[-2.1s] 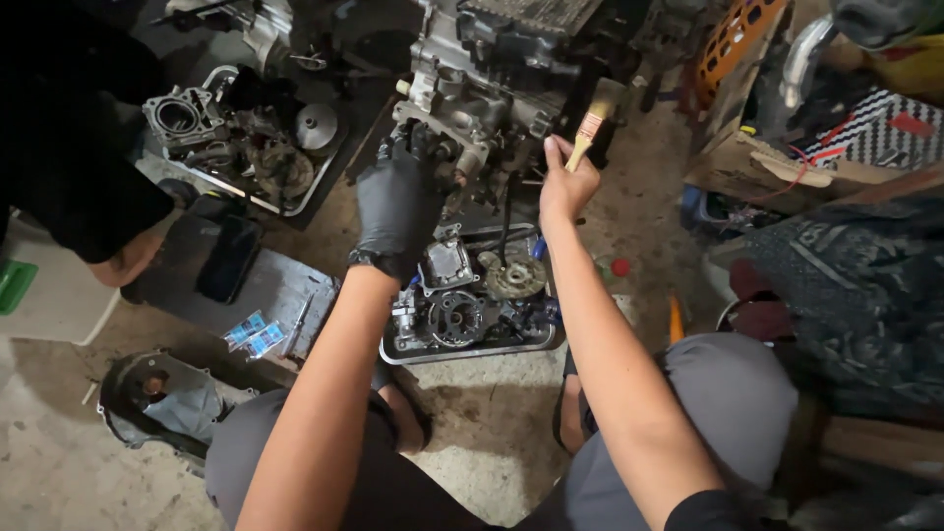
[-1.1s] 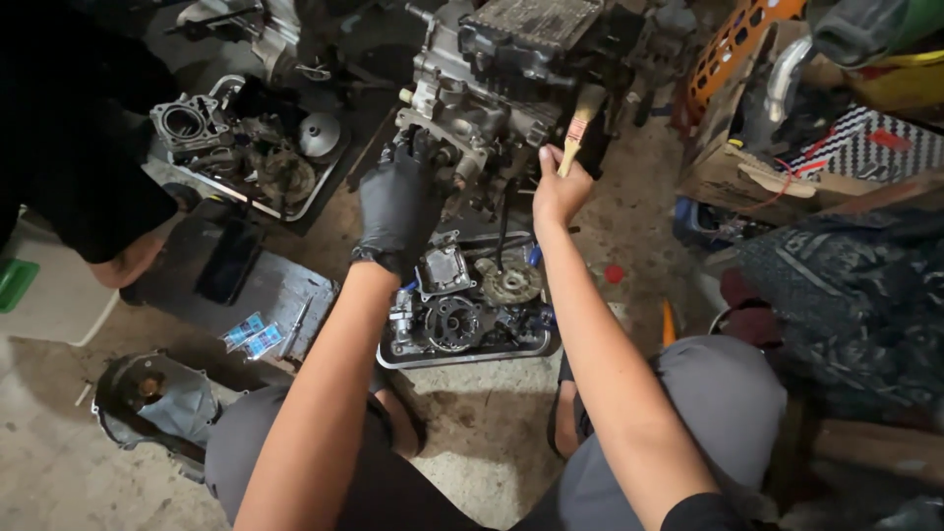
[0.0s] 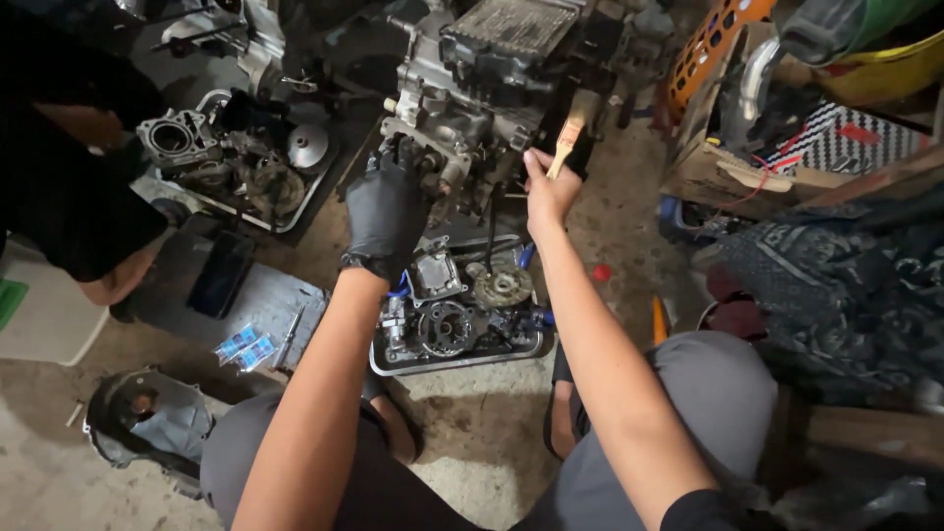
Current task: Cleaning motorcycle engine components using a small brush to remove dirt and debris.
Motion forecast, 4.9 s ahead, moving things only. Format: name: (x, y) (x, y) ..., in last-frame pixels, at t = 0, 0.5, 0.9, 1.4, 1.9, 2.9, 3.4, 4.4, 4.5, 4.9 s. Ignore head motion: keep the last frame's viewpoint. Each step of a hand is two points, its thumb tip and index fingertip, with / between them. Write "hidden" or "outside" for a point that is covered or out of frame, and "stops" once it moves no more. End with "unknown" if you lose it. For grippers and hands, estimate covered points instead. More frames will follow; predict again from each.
small wooden-handled paintbrush: (569, 134) (570, 135) (572, 141) (564, 130) (568, 131) (571, 127) (567, 126) (588, 132) (589, 137) (538, 177)
right hand: (530, 153)/(533, 150) (531, 155)/(533, 153) (530, 151)/(530, 157) (530, 156)/(532, 155) (533, 151)/(531, 157) (534, 143)/(542, 138) (535, 142)/(539, 135) (565, 142)/(562, 158) (575, 158)/(564, 166) (546, 197)/(549, 195)

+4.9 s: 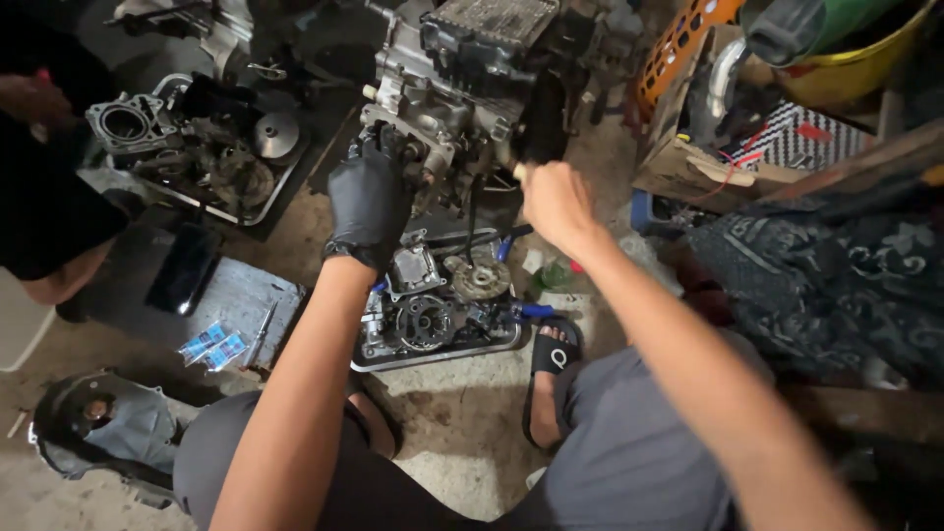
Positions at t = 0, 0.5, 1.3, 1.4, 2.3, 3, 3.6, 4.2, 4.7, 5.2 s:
small wooden-handled paintbrush: (518, 168) (518, 122) (535, 140) (540, 112) (544, 160) (571, 112) (520, 189) (548, 132) (536, 150) (541, 142)
right hand: (525, 188)/(529, 187) (540, 145)/(536, 141) (551, 162)/(552, 167) (552, 137)/(548, 133) (562, 170)/(561, 175) (592, 128)/(584, 132) (542, 192)/(540, 192) (567, 142)/(564, 147) (553, 156)/(552, 155) (561, 152)/(557, 150)

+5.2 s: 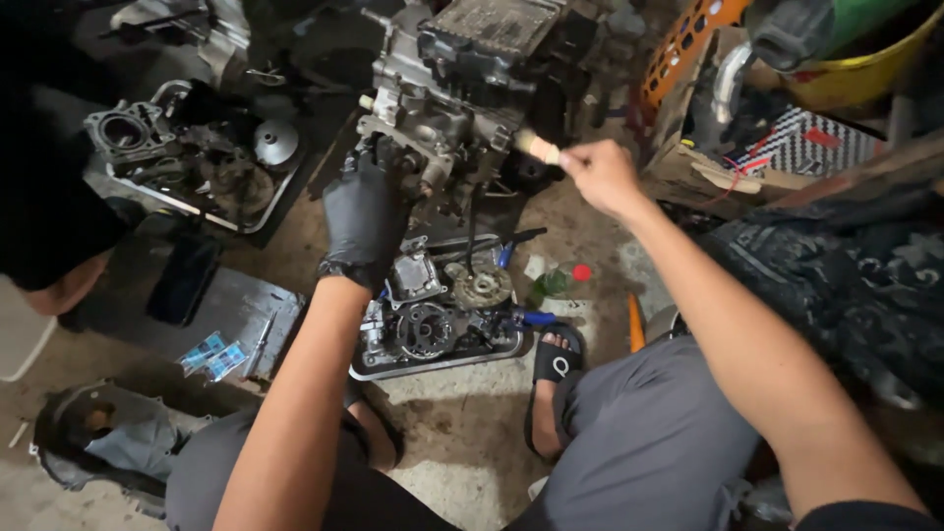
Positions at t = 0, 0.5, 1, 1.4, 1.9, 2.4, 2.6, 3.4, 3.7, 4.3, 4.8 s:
small wooden-handled paintbrush: (544, 150) (542, 159) (549, 148) (548, 150) (545, 150) (530, 185) (534, 153) (556, 120) (555, 127) (523, 181) (551, 136)
right hand: (564, 161)/(560, 159) (563, 168)/(560, 164) (564, 160)/(561, 156) (566, 161)/(563, 158) (561, 161)/(557, 157) (551, 191)/(550, 189) (555, 168)/(554, 168) (571, 141)/(565, 142) (576, 144)/(570, 146) (543, 188)/(540, 190) (568, 149)/(565, 148)

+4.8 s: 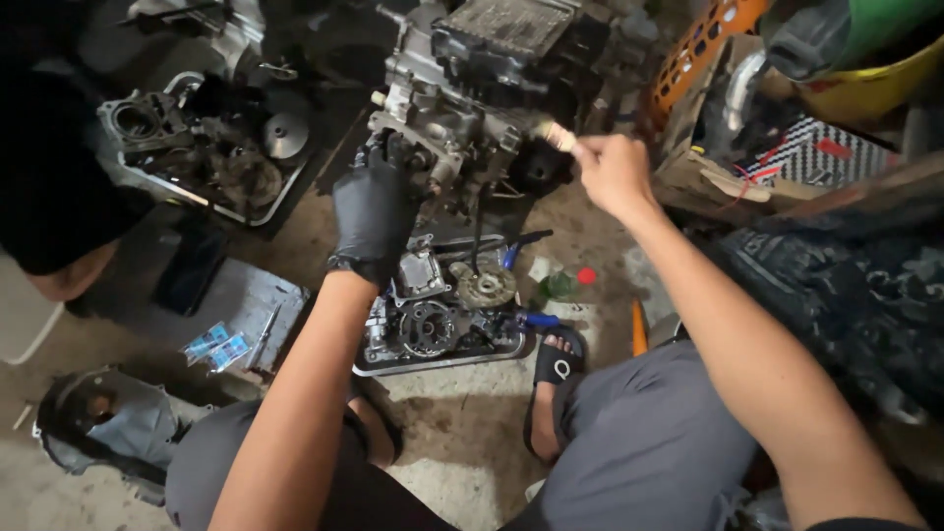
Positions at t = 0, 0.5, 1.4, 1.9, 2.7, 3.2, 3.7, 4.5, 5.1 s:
small wooden-handled paintbrush: (561, 137) (554, 155) (563, 141) (529, 194) (554, 137) (513, 200) (519, 176) (526, 167) (520, 159)
right hand: (578, 151)/(574, 150) (573, 165)/(569, 165) (580, 159)/(576, 159) (547, 201)/(543, 200) (565, 152)/(562, 152) (532, 210)/(528, 211) (536, 188)/(532, 180) (547, 181)/(542, 181) (544, 165)/(538, 162)

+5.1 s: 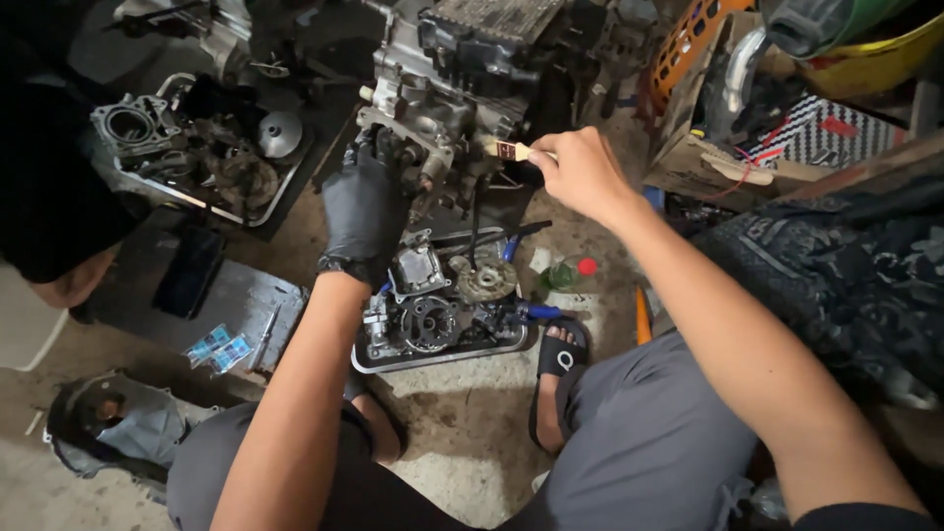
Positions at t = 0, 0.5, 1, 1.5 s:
small wooden-handled paintbrush: (512, 150) (511, 152) (509, 159) (495, 163)
right hand: (536, 156)/(531, 153) (528, 166)/(527, 170) (528, 172)/(524, 171) (506, 173)/(505, 174)

